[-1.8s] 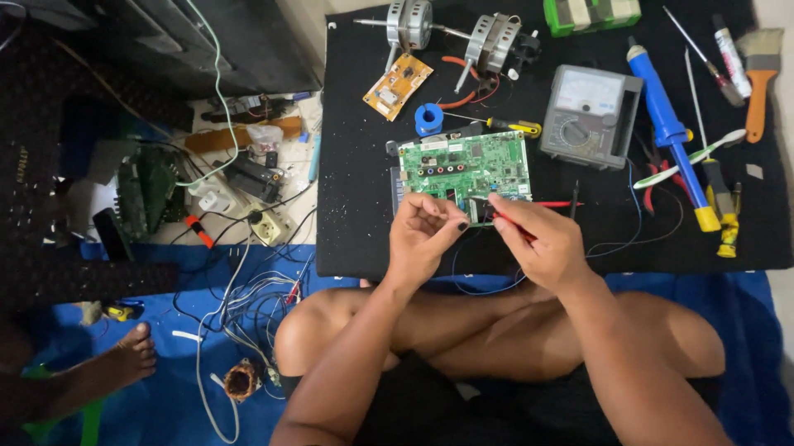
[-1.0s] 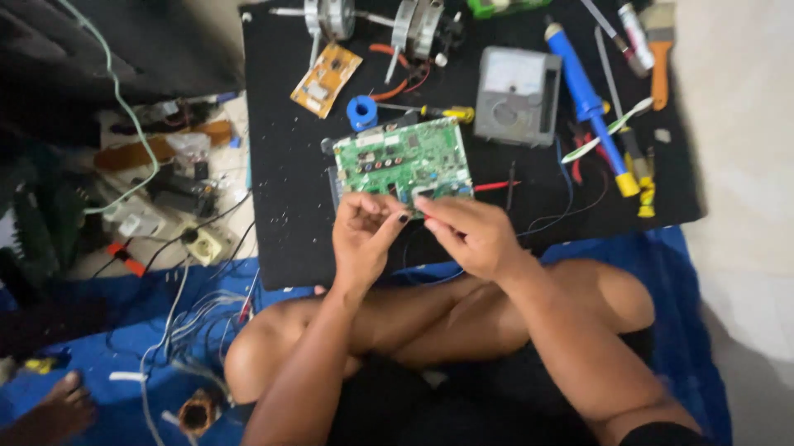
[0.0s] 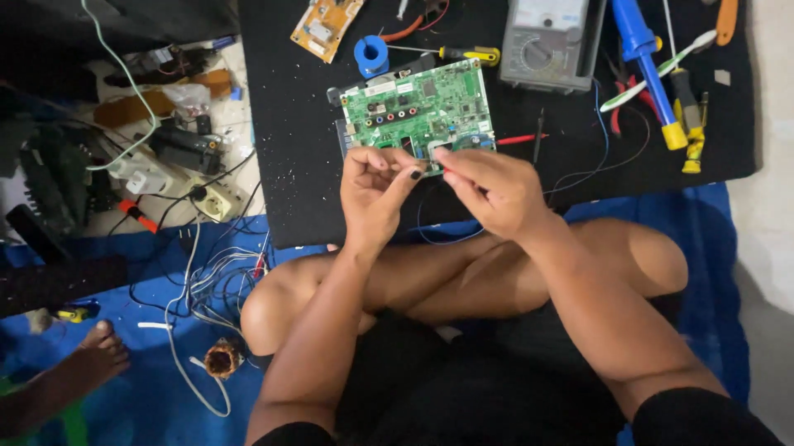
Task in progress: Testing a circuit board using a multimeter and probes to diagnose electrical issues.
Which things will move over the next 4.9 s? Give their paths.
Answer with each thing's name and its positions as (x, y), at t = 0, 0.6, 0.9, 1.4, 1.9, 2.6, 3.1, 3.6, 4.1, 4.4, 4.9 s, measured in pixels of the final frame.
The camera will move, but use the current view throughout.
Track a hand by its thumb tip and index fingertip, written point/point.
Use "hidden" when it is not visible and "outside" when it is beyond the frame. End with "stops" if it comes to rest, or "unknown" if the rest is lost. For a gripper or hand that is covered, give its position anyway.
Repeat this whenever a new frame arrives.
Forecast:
red utility knife: (447, 172) (452, 168) (454, 166) (459, 163) (481, 171) (479, 177) (475, 178) (477, 172) (471, 177) (562, 126) (579, 107)
tiny electronic component with metal leads: (424, 170) (425, 172) (426, 171) (426, 174) (427, 175) (438, 183) (441, 190) (441, 184) (434, 178) (422, 176) (353, 148)
left hand: (418, 170)/(382, 167) (418, 172)/(384, 169) (418, 171)/(384, 168) (417, 174)/(383, 171) (419, 173)/(394, 167) (434, 184)/(417, 173) (437, 193)/(424, 178) (436, 187)/(433, 173) (433, 189)/(428, 174) (410, 176)/(406, 164) (344, 156)/(336, 143)
right hand: (445, 174)/(438, 155) (444, 175)/(435, 157) (444, 175)/(435, 158) (457, 164)/(451, 144) (447, 176)/(454, 143) (445, 188)/(450, 149) (449, 188)/(450, 158) (448, 178)/(460, 153) (441, 181)/(448, 156) (565, 115)/(581, 77) (569, 116)/(578, 89)

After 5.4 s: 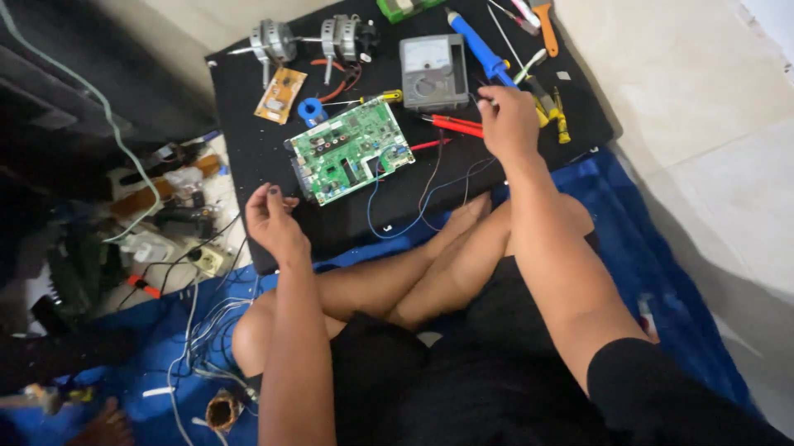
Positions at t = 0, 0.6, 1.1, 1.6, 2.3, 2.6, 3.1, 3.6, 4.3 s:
red-handled needle-nose pliers: (497, 105) (497, 105) (530, 83) (527, 82) (453, 95) (380, 146) (368, 152) (365, 156) (371, 152)
tiny electronic component with metal leads: hidden hidden hidden hidden (301, 164) (330, 156) (334, 140) (338, 141) (340, 137)
left hand: (271, 189)/(266, 188) (293, 188)/(287, 183) (299, 194)/(293, 184) (297, 199)/(291, 188) (299, 169)/(293, 161) (330, 162)/(321, 156) (334, 146)/(321, 144) (341, 143)/(329, 143) (342, 139)/(331, 139)
right hand: (479, 105)/(479, 93) (513, 108)/(526, 102) (531, 96)/(534, 90) (531, 84)/(529, 97) (477, 73)/(455, 108) (385, 136)/(384, 162) (377, 150)/(381, 175) (375, 154)/(382, 179) (379, 161)/(385, 164)

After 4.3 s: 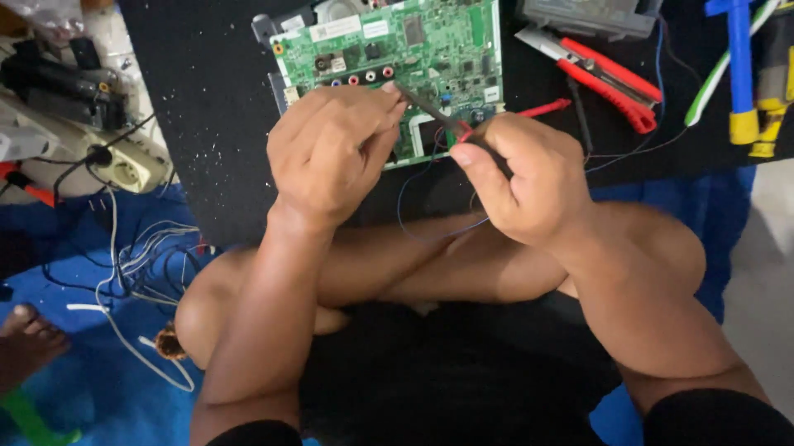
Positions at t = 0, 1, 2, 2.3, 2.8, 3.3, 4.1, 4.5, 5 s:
red-handled needle-nose pliers: (449, 124) (447, 151) (448, 143) (440, 144) (442, 145) (440, 147) (440, 143) (432, 142) (445, 126)
tiny electronic component with metal leads: (402, 97) (396, 128) (409, 125) (409, 128) (404, 133) (410, 139) (404, 137) (400, 135) (402, 130)
left hand: (400, 93)/(384, 109) (387, 132)/(390, 124) (396, 130)/(402, 122) (402, 132)/(404, 123) (399, 140)/(398, 130) (402, 143)/(408, 135) (397, 136)/(407, 156) (397, 143)/(408, 154) (394, 133)/(407, 147)
right hand: (460, 151)/(472, 159) (453, 168)/(470, 193) (451, 151)/(458, 181) (452, 157)/(457, 190) (450, 158)/(457, 178) (439, 162)/(464, 182) (437, 168)/(472, 173) (433, 166)/(473, 166) (448, 144)/(478, 154)

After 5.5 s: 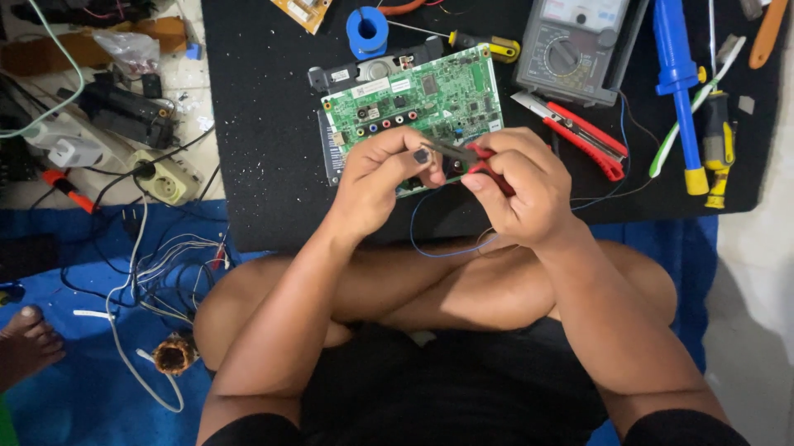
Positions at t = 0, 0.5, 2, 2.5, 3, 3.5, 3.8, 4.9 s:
red-handled needle-nose pliers: (469, 156) (463, 161) (464, 165) (497, 154) (471, 178) (470, 178) (470, 179) (538, 149)
tiny electronic component with metal leads: (429, 147) (427, 148) (441, 154) (445, 175) (437, 181) (434, 182) (431, 180) (443, 153)
left hand: (425, 154)/(433, 167) (426, 154)/(435, 164) (433, 152)/(438, 163) (440, 177)/(448, 188) (435, 184)/(448, 195) (435, 185)/(445, 193) (433, 187)/(444, 195) (436, 161)/(441, 164)
right hand: (467, 170)/(493, 181) (461, 175)/(487, 187) (463, 172)/(483, 189) (486, 173)/(491, 170) (461, 194)/(491, 185) (462, 194)/(495, 190) (465, 197)/(501, 195) (534, 160)/(530, 171)

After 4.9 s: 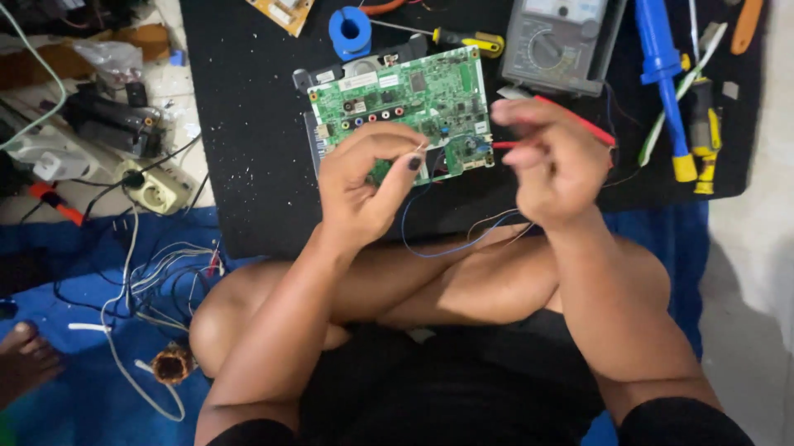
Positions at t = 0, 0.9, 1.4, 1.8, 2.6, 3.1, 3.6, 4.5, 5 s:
red utility knife: (571, 116) (571, 116) (571, 116) (571, 116) (571, 116) (571, 116) (571, 116) (581, 164) (648, 276)
red-handled needle-nose pliers: (519, 139) (457, 154) (449, 157) (528, 113) (472, 116) (699, 36) (671, 30) (674, 9) (674, 9)
tiny electronic component with metal leads: (423, 147) (425, 156) (419, 157) (412, 150) (403, 142) (410, 135) (400, 125) hidden hidden
left hand: (416, 155)/(422, 158) (418, 160)/(424, 157) (413, 158)/(419, 163) (405, 155)/(417, 160) (397, 148)/(406, 152) (403, 145)/(405, 137) (395, 140)/(396, 125) (258, 146)/(278, 142) (295, 178)/(292, 163)
right hand: (515, 150)/(513, 161) (451, 168)/(478, 176) (445, 171)/(475, 177) (538, 115)/(533, 163) (472, 133)/(484, 140) (679, 52)/(682, 53) (649, 53)/(684, 53) (556, 120)/(579, 89) (593, 165)/(637, 147)

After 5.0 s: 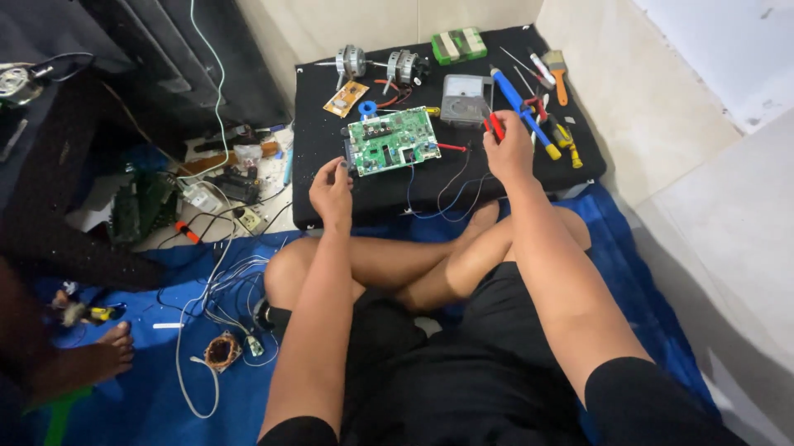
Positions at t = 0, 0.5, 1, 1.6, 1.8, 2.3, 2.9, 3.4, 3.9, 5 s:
red utility knife: (494, 123) (499, 133) (470, 116) (436, 98) (422, 99) (401, 114) (391, 117) stops
tiny electronic component with metal leads: hidden hidden hidden (382, 116) (385, 127) (385, 136) (389, 141) stops
left hand: (341, 167)/(340, 161) (374, 162)/(373, 151) (371, 157)/(364, 148) (381, 124)/(379, 113) (383, 134)/(381, 124) (384, 140)/(378, 131) (388, 144)/(384, 136) stops
right hand: (485, 134)/(495, 116) (493, 147)/(502, 122) (461, 122)/(467, 108) (430, 90)/(433, 81) (412, 102)/(410, 93) (404, 115)/(402, 113) (395, 116)/(393, 119) stops

